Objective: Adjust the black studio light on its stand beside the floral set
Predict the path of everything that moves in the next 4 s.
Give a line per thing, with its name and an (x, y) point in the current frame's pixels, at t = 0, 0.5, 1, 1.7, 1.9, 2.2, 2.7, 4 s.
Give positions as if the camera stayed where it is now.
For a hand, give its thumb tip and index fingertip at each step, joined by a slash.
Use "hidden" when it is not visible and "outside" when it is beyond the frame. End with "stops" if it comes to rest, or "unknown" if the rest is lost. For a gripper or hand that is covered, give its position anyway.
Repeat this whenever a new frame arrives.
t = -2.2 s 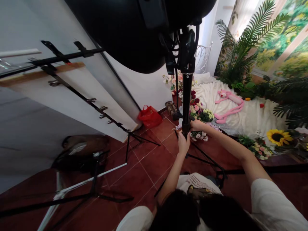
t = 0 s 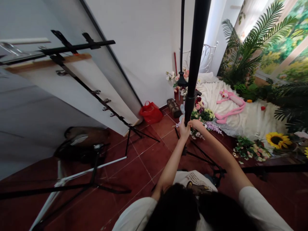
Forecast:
black dome-reflector studio light on stand: (195, 64) (188, 73) (187, 131) stops
black red-striped LED light on stand: (274, 169) (274, 169) (274, 169) outside outside outside outside outside
left hand: (190, 121)/(190, 122) (188, 140)/(184, 136) unknown

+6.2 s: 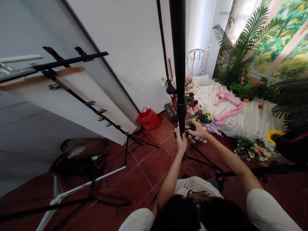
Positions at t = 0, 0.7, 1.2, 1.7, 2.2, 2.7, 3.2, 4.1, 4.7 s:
black dome-reflector studio light on stand: (180, 67) (182, 63) (182, 67) (181, 66) (184, 136) stops
black red-striped LED light on stand: (295, 146) (295, 146) (295, 146) (295, 146) (295, 146) outside outside outside outside
left hand: (183, 133)/(184, 132) (183, 139)/(180, 133) (183, 138)/(181, 133) (184, 141)/(181, 136) (207, 154)/(206, 156) (260, 161)/(261, 166) (262, 164)/(262, 169) (265, 170)/(266, 167) (265, 171)/(265, 166)
right hand: (187, 130)/(185, 123) (176, 128)/(179, 127) (189, 129)/(187, 127) (184, 126)/(186, 127) (221, 147)/(219, 150) (269, 179)/(263, 181) (264, 176)/(270, 178) outside (263, 181)/(264, 184)

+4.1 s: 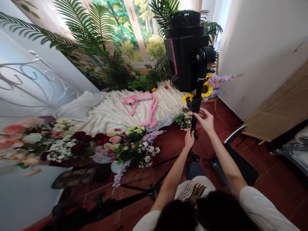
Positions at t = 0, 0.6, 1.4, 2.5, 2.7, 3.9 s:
black dome-reflector studio light on stand: (101, 209) (101, 209) (101, 209) outside outside outside
black red-striped LED light on stand: (188, 56) (188, 57) (175, 149) stops
left hand: (193, 131)/(192, 127) (193, 131)/(192, 127) (156, 172)/(161, 174) (104, 211)/(95, 209) (105, 210)/(95, 209) (83, 224)/(88, 212)
right hand: (195, 114)/(197, 110) (197, 137)/(198, 140) (169, 144)/(169, 146) (101, 194)/(96, 196) (107, 196)/(99, 200) (91, 196)/(89, 203)

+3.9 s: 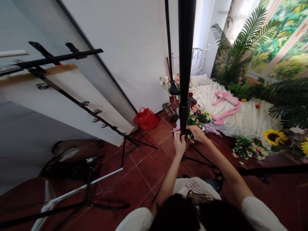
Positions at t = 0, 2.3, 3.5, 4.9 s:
black dome-reflector studio light on stand: (185, 67) (186, 138) stops
black red-striped LED light on stand: (279, 171) (279, 171) outside outside
left hand: (183, 135)/(184, 132) (196, 158)/(194, 159) (272, 172)/(270, 171) (265, 172)/(266, 172)
right hand: (190, 128)/(185, 129) (212, 146)/(212, 154) (264, 179)/(266, 184) (272, 179)/(277, 178)

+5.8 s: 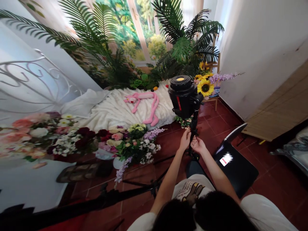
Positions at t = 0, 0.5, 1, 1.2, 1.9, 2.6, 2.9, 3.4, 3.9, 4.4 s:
black dome-reflector studio light on stand: (105, 199) (105, 199) outside outside hidden outside outside outside outside (106, 199)
black red-striped LED light on stand: (185, 96) (179, 105) stops
left hand: (190, 134)/(190, 131) (136, 188)/(144, 194) (106, 204)/(95, 202) (100, 205)/(93, 200) (104, 203)/(97, 200) (107, 203)/(98, 201) (104, 203)/(97, 200) (103, 204)/(98, 200) (138, 189)/(134, 191) (178, 140)/(179, 138)
right hand: (195, 137)/(195, 138) (152, 151)/(150, 154) (99, 191)/(95, 189) (101, 190)/(96, 190) (96, 204)/(84, 197) (79, 223)/(78, 207) (95, 184)/(93, 187) (96, 187)/(110, 186) (115, 174)/(126, 178) (189, 138)/(189, 143)

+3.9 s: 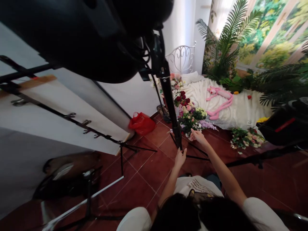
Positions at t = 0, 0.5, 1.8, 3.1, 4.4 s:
black dome-reflector studio light on stand: (163, 67) (180, 137) (180, 137) (180, 137) (170, 68)
black red-striped LED light on stand: (285, 124) (285, 124) (287, 121) outside (261, 159)
left hand: (186, 149)/(182, 147) (237, 151)/(238, 150) (260, 158)/(263, 156) (263, 158)/(263, 155) (177, 143)/(176, 137)
right hand: (190, 129)/(190, 137) (246, 160)/(243, 164) (265, 154)/(265, 152) (260, 167)/(266, 174) (181, 124)/(182, 128)

